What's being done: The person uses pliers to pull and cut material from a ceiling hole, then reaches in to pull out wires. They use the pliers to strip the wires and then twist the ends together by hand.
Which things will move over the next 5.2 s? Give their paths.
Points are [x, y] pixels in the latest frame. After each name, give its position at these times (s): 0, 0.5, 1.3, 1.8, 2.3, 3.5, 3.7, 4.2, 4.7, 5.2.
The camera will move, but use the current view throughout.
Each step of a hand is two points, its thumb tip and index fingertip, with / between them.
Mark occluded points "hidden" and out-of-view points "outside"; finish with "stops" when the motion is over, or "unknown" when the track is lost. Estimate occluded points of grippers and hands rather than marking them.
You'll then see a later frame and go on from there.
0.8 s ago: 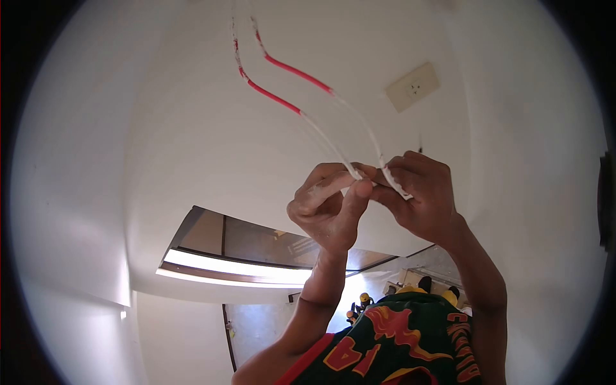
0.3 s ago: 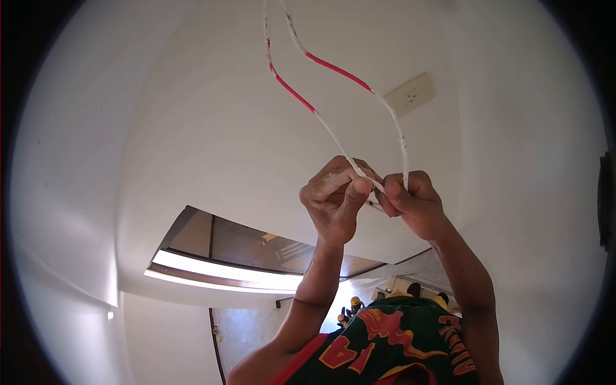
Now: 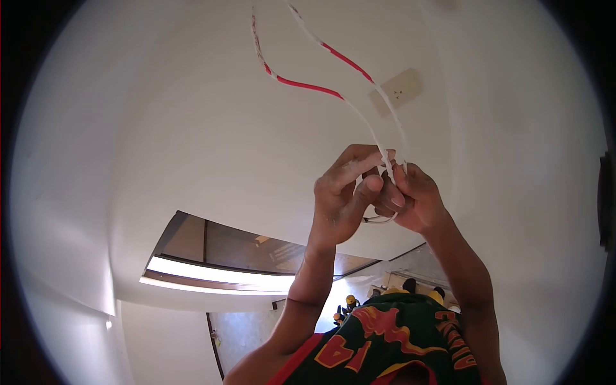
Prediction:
pair of red wires with white paint: [354, 96] [352, 100] [388, 77] [371, 77] [384, 62] [364, 69] [371, 70] [383, 64] [367, 80] [322, 100]
left hand: [377, 183]/[383, 154] [386, 169]/[382, 160] [359, 159]/[360, 168] [373, 197]/[389, 198] [378, 200]/[390, 193] [379, 139]/[384, 147] [392, 146]/[387, 148] [379, 147]/[384, 150] [368, 143]/[375, 153] [368, 155]/[349, 125]
right hand: [400, 162]/[399, 204] [397, 164]/[395, 206] [421, 146]/[406, 183] [405, 165]/[387, 168] [407, 159]/[403, 164] [404, 173]/[393, 185] [395, 166]/[404, 161] [439, 129]/[419, 144] [426, 144]/[401, 158] [392, 174]/[397, 167]

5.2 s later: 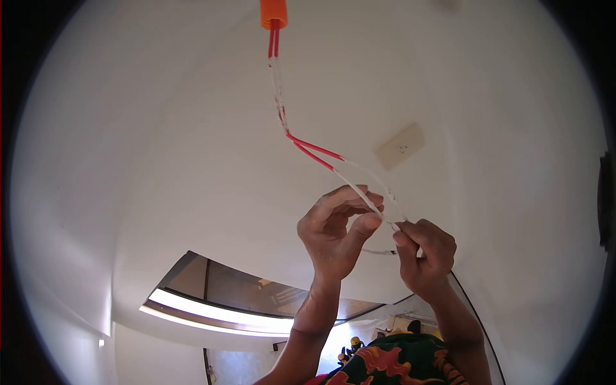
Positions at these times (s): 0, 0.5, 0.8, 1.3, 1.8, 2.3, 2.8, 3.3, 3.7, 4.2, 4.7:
pair of red wires with white paint: [340, 167] [336, 171] [337, 170] [383, 159] [364, 152] [362, 165] [360, 149] [337, 139] [365, 122] hidden hidden
left hand: [379, 217]/[363, 192] [356, 205]/[363, 197] [355, 203]/[372, 187] [408, 197]/[406, 179] [371, 177]/[380, 197] [391, 199]/[398, 202] [385, 172]/[374, 187] [368, 160]/[364, 167] [412, 241]/[416, 232] [392, 209]/[387, 205] [381, 216]/[381, 213]
right hand: [397, 231]/[402, 224] [391, 241]/[397, 237] [397, 244]/[399, 243] [435, 201]/[417, 231] [419, 199]/[400, 212] [406, 219]/[395, 229] [390, 220]/[393, 212] [391, 258]/[385, 251] [418, 248]/[418, 246] [395, 281]/[392, 277] [344, 336]/[337, 338]

